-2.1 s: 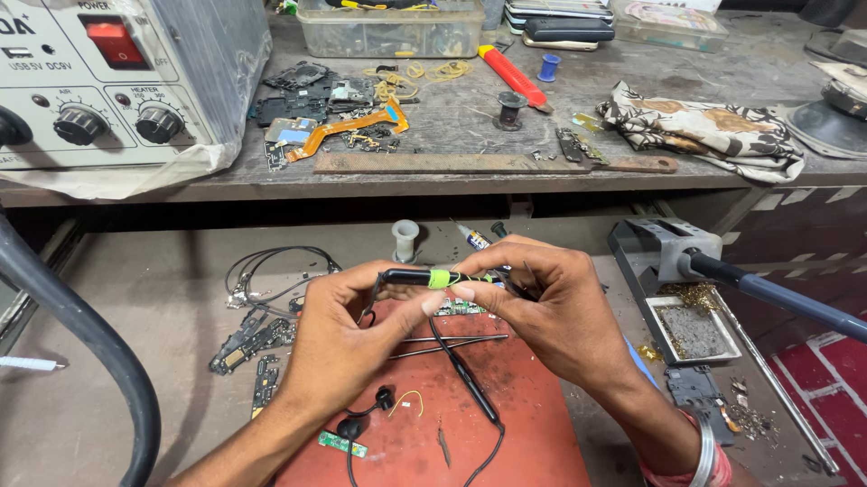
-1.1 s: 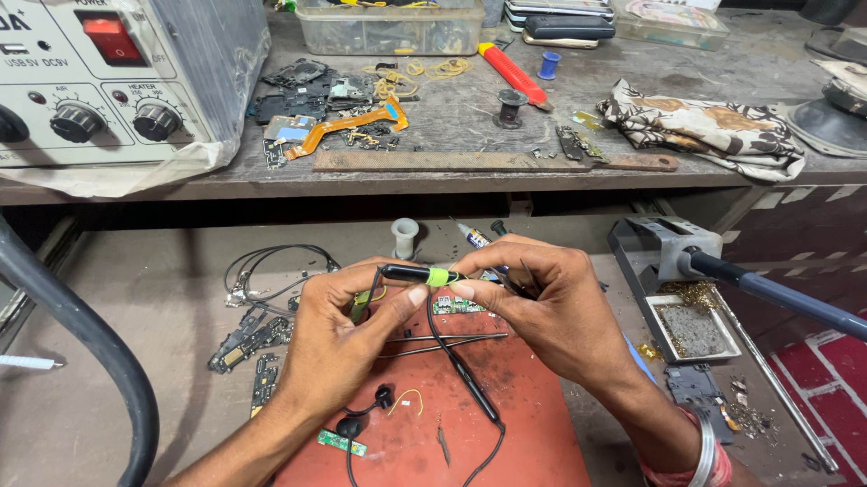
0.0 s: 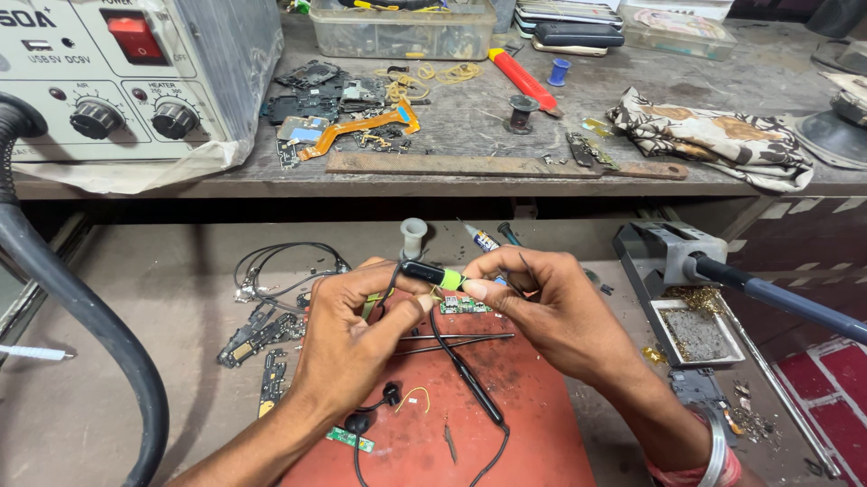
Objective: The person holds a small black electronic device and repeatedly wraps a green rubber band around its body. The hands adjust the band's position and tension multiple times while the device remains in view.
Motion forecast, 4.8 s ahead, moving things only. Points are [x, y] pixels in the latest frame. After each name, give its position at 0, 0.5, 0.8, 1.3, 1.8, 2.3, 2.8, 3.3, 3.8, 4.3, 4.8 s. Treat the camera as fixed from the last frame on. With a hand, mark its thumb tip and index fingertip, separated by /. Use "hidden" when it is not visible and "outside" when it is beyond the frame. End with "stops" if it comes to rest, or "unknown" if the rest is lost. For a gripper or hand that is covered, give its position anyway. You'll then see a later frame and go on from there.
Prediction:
black-handled tweezers: [516, 288] [512, 293] [515, 306] [511, 309] [511, 310] [506, 284] [498, 283] [500, 286] [507, 291] [502, 285] [492, 295]
left hand: [421, 304]/[433, 294] [415, 295]/[423, 277] [422, 307]/[432, 261] [436, 302]/[418, 244] [434, 298]/[402, 247] [427, 289]/[398, 242] [431, 293]/[404, 249] [429, 297]/[410, 252] [434, 298]/[430, 268] [427, 289]/[422, 270] [424, 285]/[417, 269]
right hand: [472, 289]/[462, 289] [466, 297]/[462, 290] [473, 303]/[470, 281] [472, 301]/[474, 272] [455, 312]/[477, 268] [479, 284]/[490, 271] [477, 289]/[481, 272] [475, 294]/[474, 277] [469, 290]/[484, 270] [467, 291]/[485, 264] [471, 287]/[469, 283]

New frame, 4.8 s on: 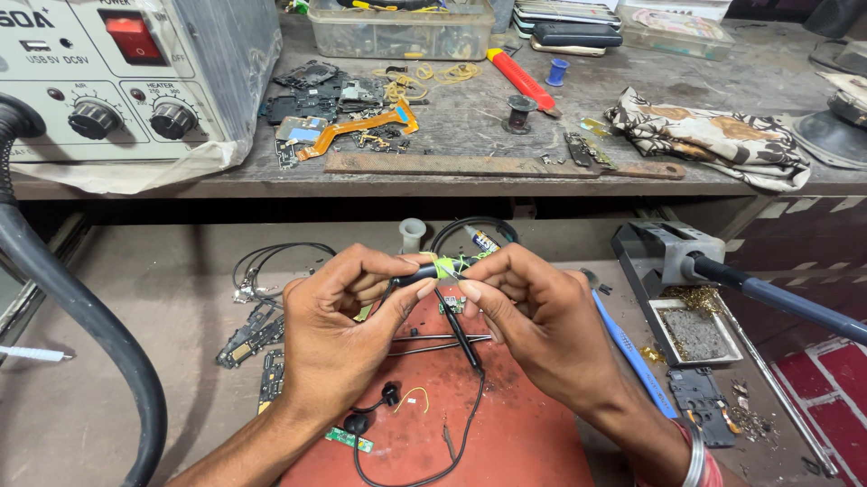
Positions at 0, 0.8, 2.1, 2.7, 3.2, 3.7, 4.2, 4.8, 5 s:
black neckband earphones: [424, 272] [423, 272] [428, 312] [445, 284] [453, 295] [446, 286] [427, 275] [428, 281] [425, 289]
green rubber band: [444, 268] [444, 266] hidden [460, 279] [467, 290] [462, 281] [448, 272] [450, 279] [447, 287]
black-handled tweezers: [490, 296] [486, 300] [476, 301] [504, 285] [541, 279] [508, 291] [495, 307] [512, 294] [512, 300]
left hand: [423, 287]/[416, 271] [421, 290]/[417, 273] [446, 315]/[447, 299] [432, 305]/[436, 289] [441, 311]/[444, 296] [437, 305]/[438, 288] [424, 287]/[421, 274] [433, 295]/[425, 279] [429, 301]/[417, 280]
right hand: [469, 289]/[467, 284] [460, 303]/[467, 282] [480, 271]/[451, 313] [464, 299]/[459, 265] [487, 256]/[493, 251] [464, 299]/[460, 267] [454, 314]/[451, 291] [468, 294]/[460, 269] [472, 300]/[463, 276]

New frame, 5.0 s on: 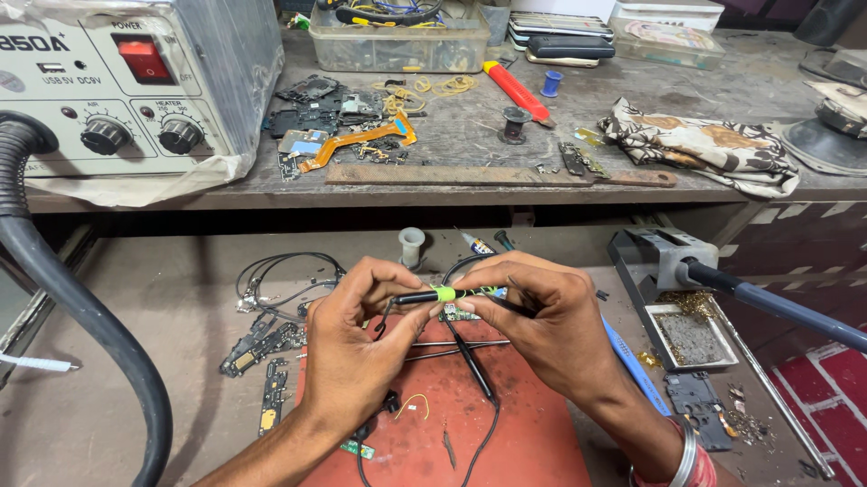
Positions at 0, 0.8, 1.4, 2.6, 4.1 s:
left hand: [428, 308]/[417, 287] [391, 302]/[427, 264] [410, 284]/[410, 251] [447, 326]/[442, 322] [418, 297]/[420, 272]

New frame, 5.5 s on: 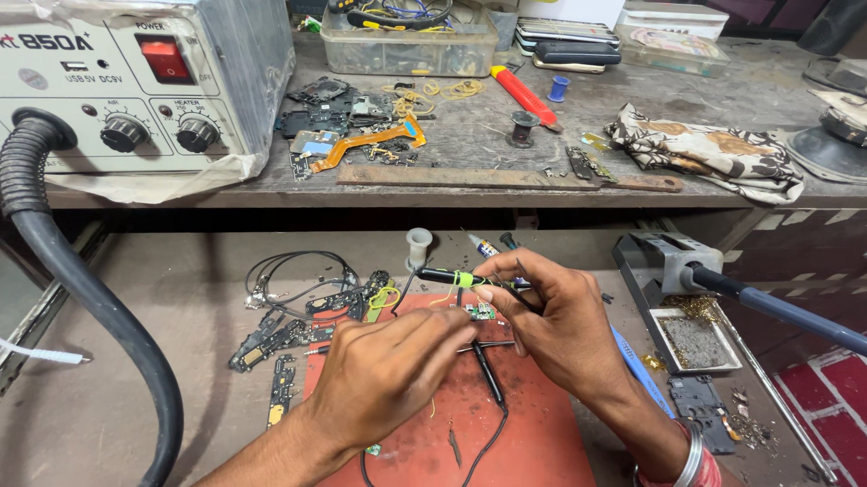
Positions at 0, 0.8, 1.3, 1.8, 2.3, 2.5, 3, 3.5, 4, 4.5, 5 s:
black neckband earphones: [442, 276] [436, 301] [436, 312] [422, 316] [422, 306] [413, 308] [433, 318] [422, 319] [426, 316] [440, 304] [440, 286]
green rubber band: [463, 280] [458, 300] [454, 311] [455, 312] [451, 309] [449, 310] [446, 317] [444, 317] [448, 315] [454, 305] [461, 292]
black-handled tweezers: [520, 296] [513, 304] [509, 313] [506, 310] [504, 313] [505, 312] [501, 318] [497, 317] [496, 317] [501, 314] [507, 310]
left hand: [467, 336]/[467, 311] [440, 312]/[441, 289] [435, 305]/[436, 303] [448, 309]/[445, 298] [440, 307]/[442, 302] [428, 305]/[430, 301] [437, 294]/[454, 313] [431, 294]/[433, 276] [385, 258]/[402, 277] [437, 301]/[435, 291] [461, 385]/[451, 368]
right hand: [484, 290]/[479, 275] [482, 308]/[486, 297] [471, 315]/[475, 306] [477, 316]/[481, 301] [461, 323]/[460, 294] [465, 324]/[460, 303] [462, 325]/[459, 302] [460, 327]/[453, 310] [464, 328]/[461, 306] [465, 320]/[459, 296] [483, 308]/[470, 282]

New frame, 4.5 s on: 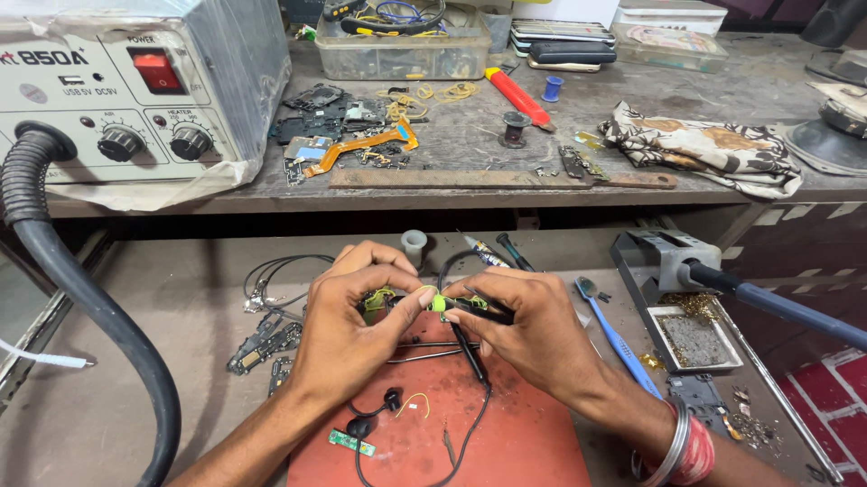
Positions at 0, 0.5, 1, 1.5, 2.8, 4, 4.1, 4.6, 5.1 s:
black neckband earphones: [425, 303] [426, 285] [428, 292] [426, 300] [436, 288] stops
green rubber band: [439, 303] [445, 290] [448, 295] [445, 301] [457, 296] stops
left hand: [422, 299]/[420, 290] [445, 380]/[434, 364] [404, 290]/[404, 245] [359, 251]/[412, 258] [454, 432]/[480, 326] [400, 325]/[385, 297] [411, 328]/[389, 293] [431, 385]/[390, 301] [410, 278]/[377, 224]
right hand: [450, 317]/[445, 294] [468, 306]/[455, 281] [471, 312]/[455, 286] [467, 320]/[457, 296] [478, 312]/[463, 288] [473, 311]/[466, 294] stops

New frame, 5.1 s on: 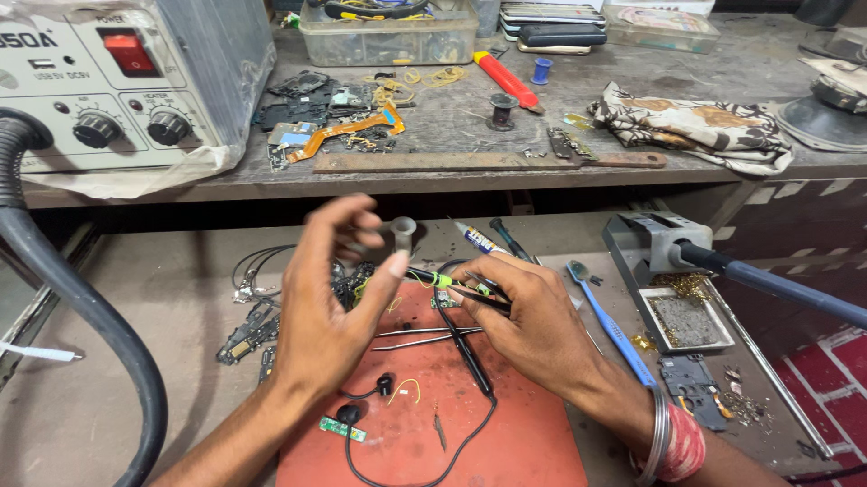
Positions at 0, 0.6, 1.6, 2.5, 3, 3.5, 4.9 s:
black neckband earphones: [424, 276] [424, 273] [420, 281] [412, 303] [422, 286] [422, 284] [420, 295]
green rubber band: [443, 280] [443, 277] [439, 285] [431, 305] [441, 292] [440, 288] [435, 298]
left hand: [399, 261]/[365, 206] [381, 272]/[377, 236] [337, 219]/[389, 231] [363, 260]/[371, 213] [448, 384]/[449, 351] [413, 295]/[389, 260] [370, 293]/[390, 290]
right hand: [462, 298]/[456, 279] [462, 296]/[459, 279] [459, 300]/[451, 281] [446, 318]/[446, 301] [463, 299]/[456, 284] [460, 295]/[456, 282] [449, 313]/[440, 293]

